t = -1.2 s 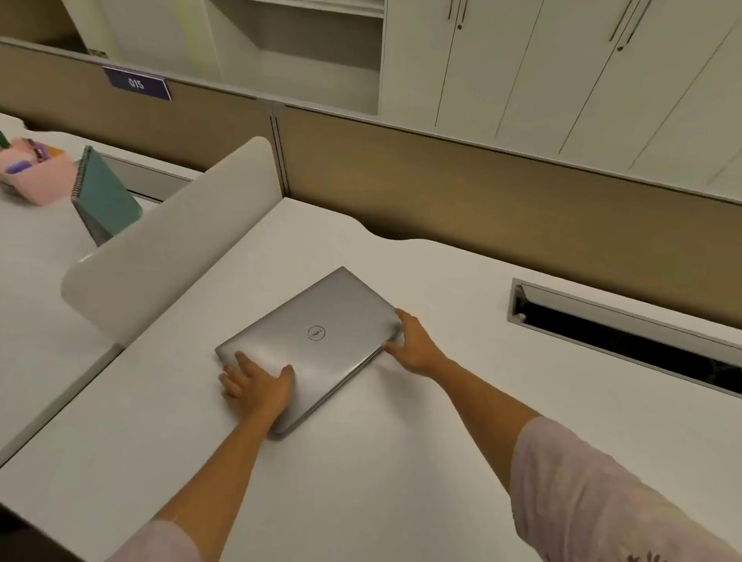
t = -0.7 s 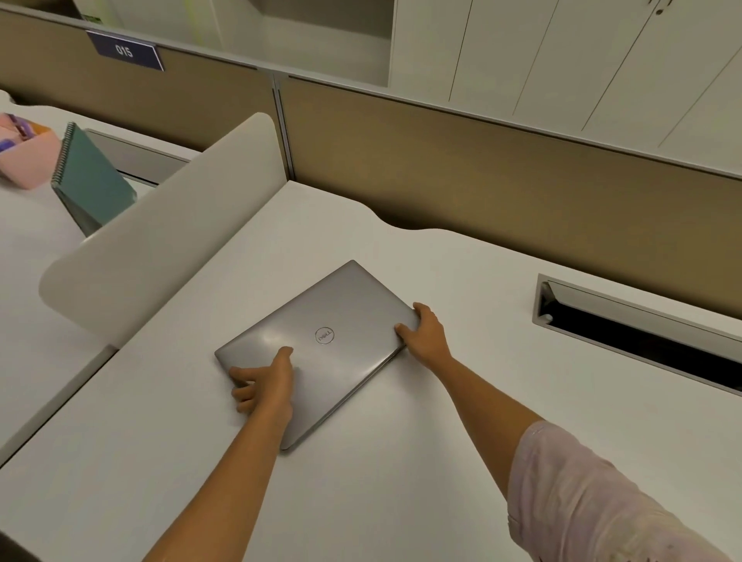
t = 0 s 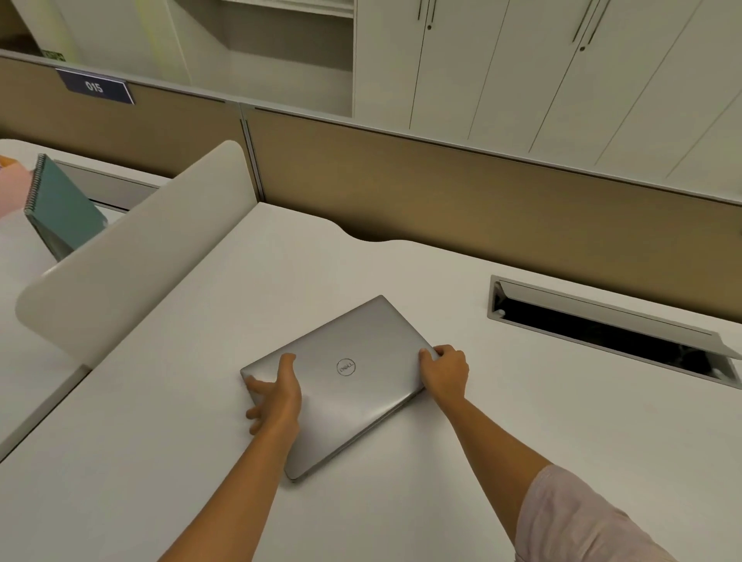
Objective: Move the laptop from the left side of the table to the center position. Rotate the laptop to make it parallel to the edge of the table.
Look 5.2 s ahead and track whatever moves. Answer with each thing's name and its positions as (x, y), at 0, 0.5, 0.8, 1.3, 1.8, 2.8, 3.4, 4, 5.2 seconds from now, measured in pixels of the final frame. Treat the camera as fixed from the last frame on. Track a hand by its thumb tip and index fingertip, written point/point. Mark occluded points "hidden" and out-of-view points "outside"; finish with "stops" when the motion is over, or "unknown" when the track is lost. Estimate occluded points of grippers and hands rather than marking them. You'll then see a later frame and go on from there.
silver Dell laptop: (344, 371) (429, 425) (480, 453) (510, 470) (512, 472) (522, 469) (552, 489) (553, 490) (529, 463)
left hand: (288, 353)/(247, 375) (383, 402)/(342, 413) (438, 425)/(391, 430) (470, 446)/(416, 440) (463, 449)/(429, 399) (476, 476)/(424, 462) (527, 527)/(478, 551) (518, 423)/(494, 387) (471, 432)/(421, 401)
right hand: (425, 351)/(433, 352) (523, 424)/(526, 425) (583, 464)/(584, 465) (613, 497)/(625, 490) (604, 522)/(630, 495) (574, 467)/(590, 460) (575, 479)/(606, 448) outside/(601, 539) (661, 557)/(610, 507)

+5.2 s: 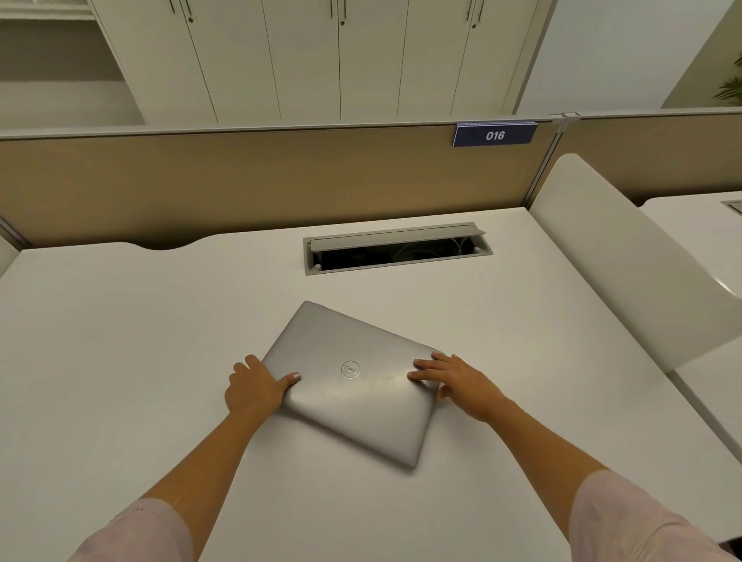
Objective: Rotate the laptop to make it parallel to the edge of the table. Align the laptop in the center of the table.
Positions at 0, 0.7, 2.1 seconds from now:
left hand: (298, 372)/(252, 369) (282, 394)/(250, 393) (332, 421)/(317, 385)
right hand: (450, 387)/(412, 372) (380, 452)/(368, 413) (403, 409)/(387, 385)

